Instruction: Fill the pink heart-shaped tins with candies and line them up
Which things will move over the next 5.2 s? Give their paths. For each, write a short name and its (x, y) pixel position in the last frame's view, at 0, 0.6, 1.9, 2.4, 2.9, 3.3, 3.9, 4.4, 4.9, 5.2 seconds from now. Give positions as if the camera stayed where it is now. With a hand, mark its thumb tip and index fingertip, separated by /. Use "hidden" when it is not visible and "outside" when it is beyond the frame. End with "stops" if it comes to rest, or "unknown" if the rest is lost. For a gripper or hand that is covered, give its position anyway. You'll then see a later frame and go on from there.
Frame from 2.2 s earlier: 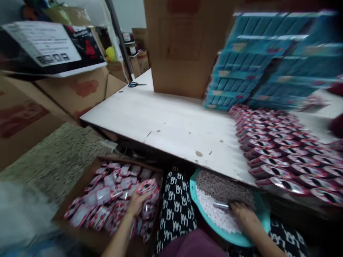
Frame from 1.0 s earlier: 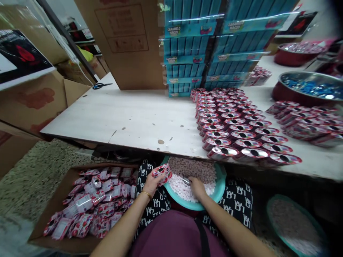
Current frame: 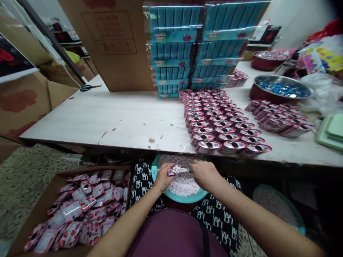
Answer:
pink heart-shaped tin: (173, 171) (159, 166) (173, 140) (171, 135) stops
pink heart-shaped tin: hidden hidden hidden hidden (104, 221) (135, 182) (172, 172) (175, 173) (163, 170) (157, 170)
narrow metal scoop: (183, 169) (181, 174) (197, 175) (188, 175) (181, 176) (183, 172) (188, 173) (190, 175) (191, 176) (183, 178)
left hand: (173, 175)/(176, 165) (161, 170)/(160, 162) (177, 145)/(172, 137) (108, 206)/(106, 200) (109, 222)/(110, 218) (131, 189)/(128, 177) (171, 178)/(173, 160) (171, 171)/(172, 169) (159, 169)/(159, 166) (151, 170)/(153, 166)
right hand: (196, 171)/(193, 173) (187, 177)/(182, 174) (212, 178)/(206, 176) unknown

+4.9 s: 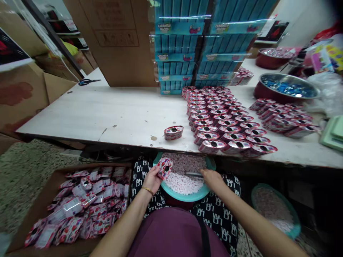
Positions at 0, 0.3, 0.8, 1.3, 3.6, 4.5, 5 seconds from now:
pink heart-shaped tin: (165, 168) (158, 168) (171, 168) (169, 168) (176, 140) stops
pink heart-shaped tin: hidden hidden hidden hidden (122, 197) (173, 170) (161, 169)
narrow metal scoop: (193, 174) (184, 176) (187, 168) (186, 168) (181, 175) (189, 169) (189, 174)
left hand: (161, 167)/(161, 164) (153, 167)/(155, 163) (168, 167)/(168, 164) (165, 168)/(165, 164) (116, 198)/(116, 199) (169, 168)/(166, 172) (157, 167)/(155, 171)
right hand: (205, 175)/(199, 174) (186, 175)/(181, 173) (206, 171)/(195, 170) (202, 170)/(195, 171) (180, 176)/(180, 174) (196, 172)/(196, 169) (197, 176)/(195, 173)

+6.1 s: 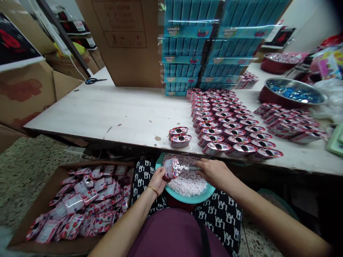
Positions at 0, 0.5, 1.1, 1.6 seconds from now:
pink heart-shaped tin: (171, 168) (173, 169) (170, 169) (163, 159)
narrow metal scoop: (189, 168) (190, 169) (191, 162) (171, 148)
left hand: (167, 167)/(165, 171) (170, 169)/(167, 172) (167, 169)/(165, 171) (169, 155)/(166, 151)
right hand: (198, 171)/(196, 167) (202, 172)/(201, 169) (200, 169)/(198, 166) (188, 152)/(177, 144)

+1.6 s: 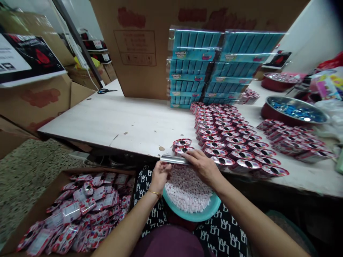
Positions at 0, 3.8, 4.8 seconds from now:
pink heart-shaped tin: hidden (115, 238) (171, 182)
narrow metal scoop: (175, 160) hidden (193, 183)
left hand: (173, 167)/(170, 162) (119, 240)/(119, 230) (171, 188)/(168, 179)

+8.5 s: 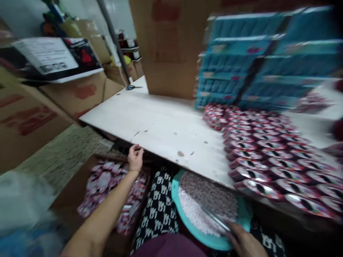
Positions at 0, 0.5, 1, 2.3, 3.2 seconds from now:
pink heart-shaped tin: hidden (139, 208) hidden (183, 186) (191, 196)
narrow metal scoop: (217, 219) hidden hidden (200, 198) (218, 208)
left hand: (144, 151)/(141, 146) (140, 214)/(139, 200) unknown

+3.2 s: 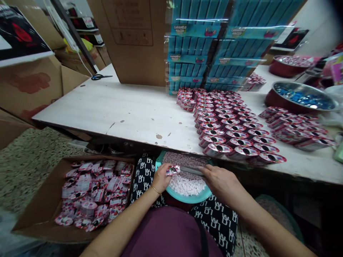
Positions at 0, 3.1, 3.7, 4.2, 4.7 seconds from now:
pink heart-shaped tin: (173, 171) (186, 108) stops
pink heart-shaped tin: hidden (126, 172) (160, 167) (175, 168) (164, 164)
narrow metal scoop: (191, 171) (188, 177) (181, 174) (187, 170) hidden
left hand: (169, 176)/(175, 167) (132, 172)/(129, 167) (155, 162)/(157, 163) (176, 163)/(174, 163) (157, 158)/(159, 159)
right hand: (207, 176)/(201, 172) (193, 185)/(193, 181) (191, 182)/(188, 176) (201, 173)/(197, 174) unknown

